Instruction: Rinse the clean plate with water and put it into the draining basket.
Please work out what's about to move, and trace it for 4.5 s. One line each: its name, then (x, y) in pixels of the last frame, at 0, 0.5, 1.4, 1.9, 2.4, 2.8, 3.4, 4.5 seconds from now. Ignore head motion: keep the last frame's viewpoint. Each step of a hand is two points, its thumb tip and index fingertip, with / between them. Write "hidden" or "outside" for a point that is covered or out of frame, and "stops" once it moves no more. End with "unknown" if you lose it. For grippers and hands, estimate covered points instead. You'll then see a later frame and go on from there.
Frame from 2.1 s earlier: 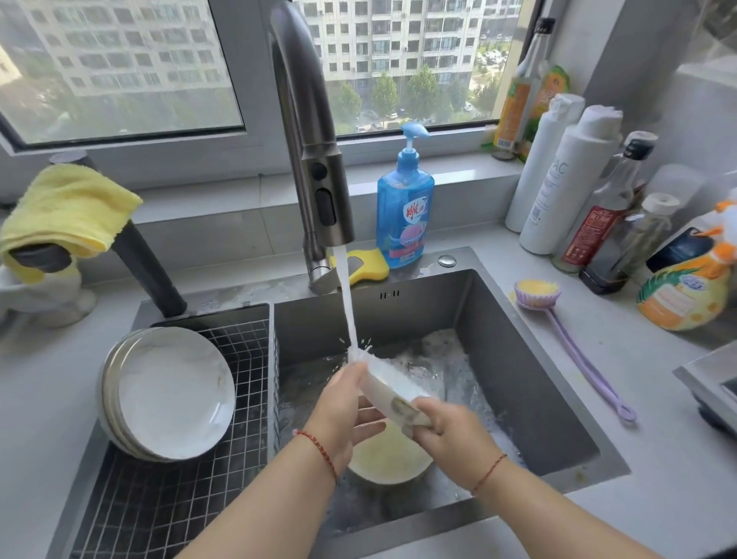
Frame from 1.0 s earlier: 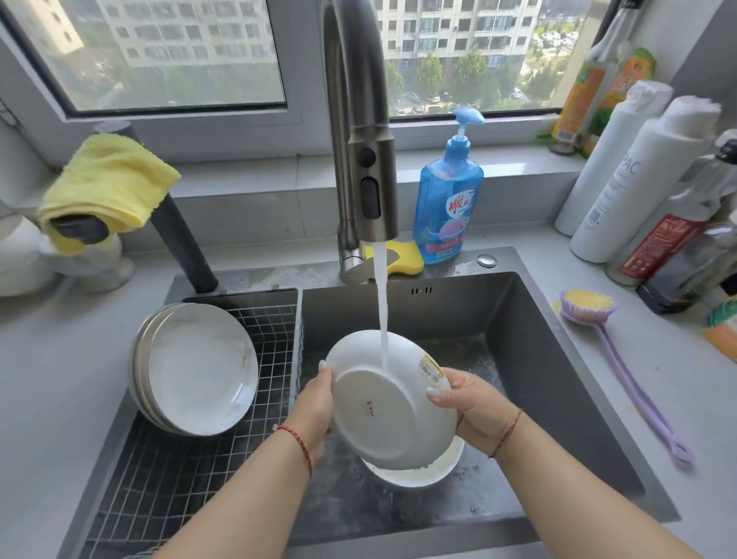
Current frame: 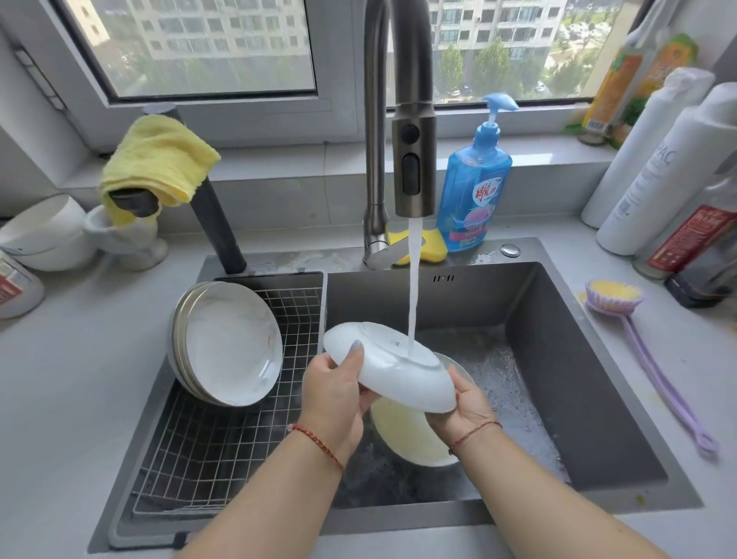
white gold-rimmed plate: (389, 367) (367, 338) (430, 368) (396, 376) (355, 353) (310, 308) (237, 336) (237, 344)
left hand: (360, 345)/(360, 346) (322, 322)/(329, 314) (376, 380)/(377, 374) (365, 367)/(370, 367) (325, 325)/(357, 342) (203, 305)/(248, 305) (131, 323)/(178, 314) (146, 313)/(178, 297)
right hand: (437, 360)/(411, 359) (420, 321)/(397, 315) (481, 371)/(454, 340) (397, 398)/(400, 379) (348, 389)/(351, 386) (285, 318)/(275, 312) (204, 335)/(208, 345) (223, 336)/(224, 358)

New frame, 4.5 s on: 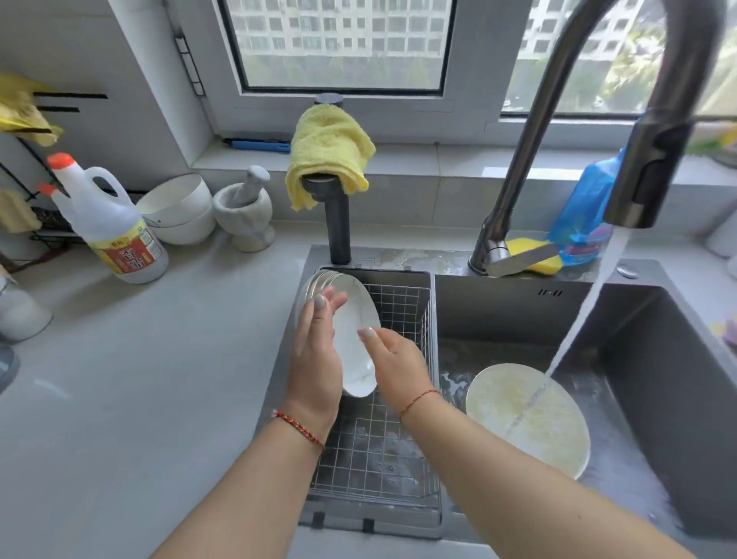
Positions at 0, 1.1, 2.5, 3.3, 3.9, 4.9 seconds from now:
white gold-rimmed plate: (529, 422) (527, 424) (545, 418) (543, 410) (541, 422) (560, 409)
left hand: (316, 295)/(338, 283) (475, 391)/(476, 412) (481, 407)/(484, 425) (477, 374)/(491, 379) (481, 380)/(494, 383) (498, 368)/(506, 376)
right hand: (365, 325)/(357, 347) (586, 462)/(587, 468) (601, 439)/(593, 435) (496, 427)/(468, 401) (565, 478)/(516, 444) (559, 474)/(535, 431)

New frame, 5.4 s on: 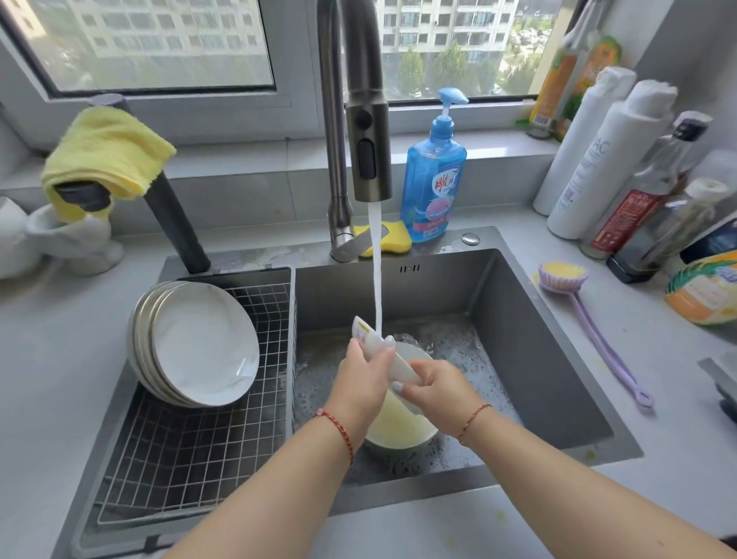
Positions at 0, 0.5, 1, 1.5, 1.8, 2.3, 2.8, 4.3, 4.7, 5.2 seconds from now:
white gold-rimmed plate: (389, 360) (398, 373) (403, 350) (389, 333) (378, 334) (382, 347) (408, 361) (356, 366) (340, 357) (320, 336)
left hand: (388, 335)/(383, 337) (350, 303)/(362, 316) (338, 329)/(367, 349) (330, 321)/(349, 317) (330, 312)/(343, 300) (339, 331)/(351, 324) (374, 361)/(375, 341) (307, 321)/(311, 313) (295, 305)/(300, 302) (192, 344)/(220, 345)
right hand: (392, 384)/(393, 393) (396, 380)/(394, 379) (438, 345)/(416, 333) (449, 325)/(425, 311) (432, 328)/(411, 317) (437, 332)/(411, 318) (464, 360)/(440, 335) (372, 373)/(370, 373) (348, 407)/(345, 403) (329, 320)/(315, 332)

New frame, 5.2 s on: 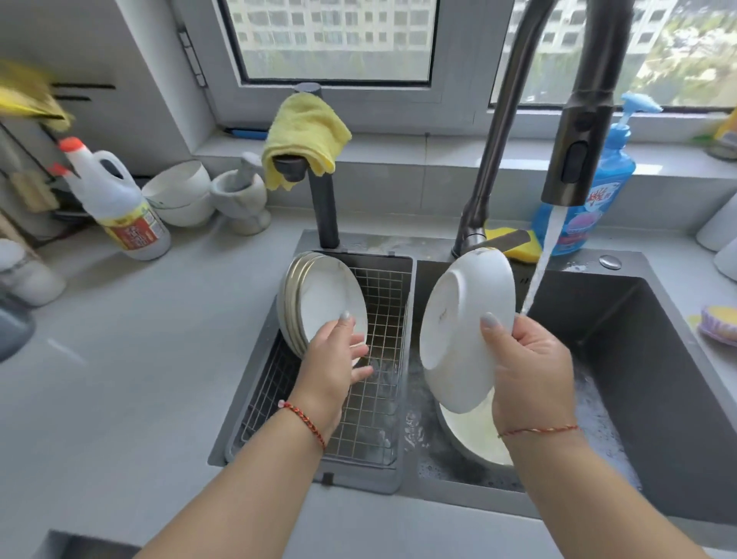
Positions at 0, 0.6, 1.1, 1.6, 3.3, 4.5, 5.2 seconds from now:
white gold-rimmed plate: (466, 328) (333, 299) (329, 304) (337, 303) (342, 312) stops
white gold-rimmed plate: (484, 422) (484, 422) (484, 422) (484, 422) (496, 402) (489, 391) (480, 394)
left hand: (344, 310)/(359, 317) (260, 296)/(287, 297) (246, 296)/(285, 300) (267, 301)/(291, 300) (447, 391)/(422, 355) (447, 391)/(422, 355) (453, 367)/(434, 380)
right hand: (483, 315)/(471, 324) (326, 301)/(333, 324) (303, 298)/(300, 323) (313, 299)/(308, 306) (551, 417)/(541, 421) (554, 377)/(528, 415) (551, 378)/(523, 399)

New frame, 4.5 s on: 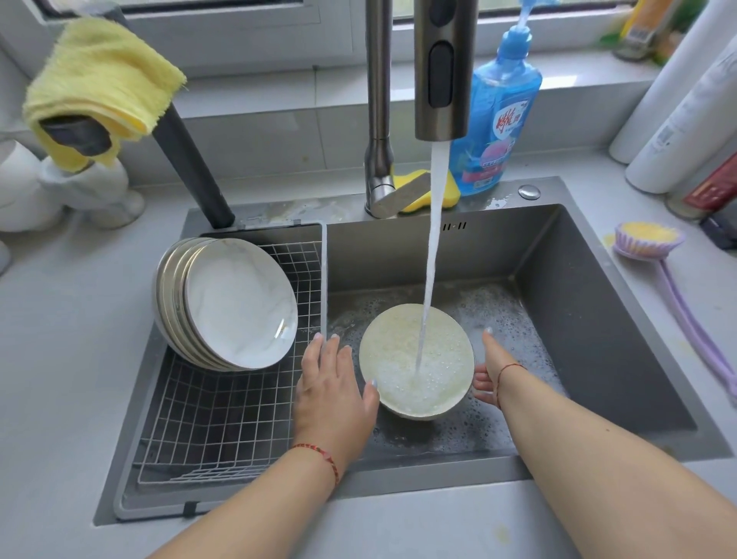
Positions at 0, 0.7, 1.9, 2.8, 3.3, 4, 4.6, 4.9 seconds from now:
white gold-rimmed plate: (417, 360) (415, 358) (438, 334) (452, 350) (449, 338) (432, 336) (462, 354) (469, 335)
left hand: (373, 370)/(343, 334) (385, 336)/(371, 350) (370, 326)/(406, 334) (383, 328)/(409, 334) (377, 313)/(405, 322) (373, 308)/(390, 317) (427, 276)/(428, 297) (390, 263)/(422, 288)
right hand: (485, 325)/(464, 369) (483, 325)/(460, 352) (492, 325)/(493, 314) (440, 332)/(431, 304) (399, 358)/(382, 336) (434, 395)/(419, 350) (458, 377)/(451, 367) (498, 353)/(469, 330)

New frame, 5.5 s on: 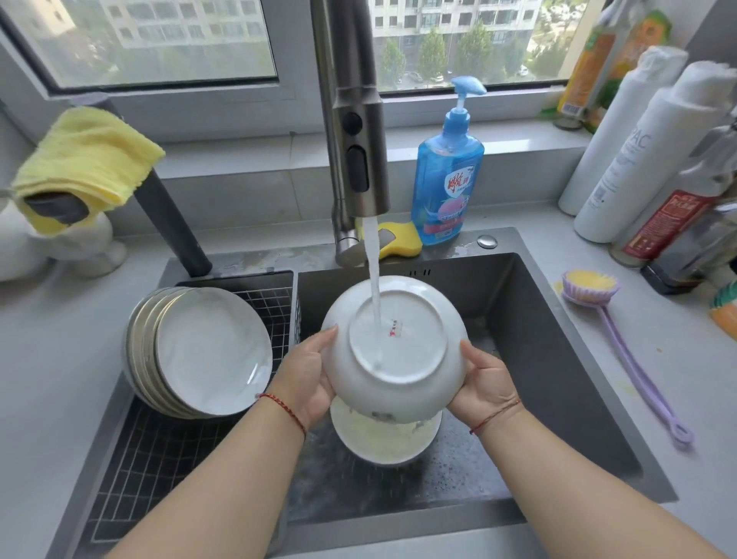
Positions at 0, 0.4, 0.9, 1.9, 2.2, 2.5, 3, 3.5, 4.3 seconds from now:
white gold-rimmed plate: (395, 348) (366, 352) (389, 387) (386, 351) (379, 354) (387, 359) (348, 360) (335, 378) (206, 341)
left hand: (338, 331)/(353, 335) (321, 313)/(326, 317) (334, 358)/(344, 357) (330, 297)/(368, 327) (320, 315)/(366, 335) (323, 326)/(368, 328) (295, 327)/(318, 324) (271, 319)/(300, 329) (76, 353)/(136, 332)
right hand: (454, 344)/(426, 327) (419, 353)/(393, 335) (448, 373)/(422, 362) (384, 396)/(394, 390) (345, 391)/(325, 371) (339, 352)/(324, 319) (372, 410)/(370, 412) (336, 393)/(349, 411) (213, 328)/(217, 362)

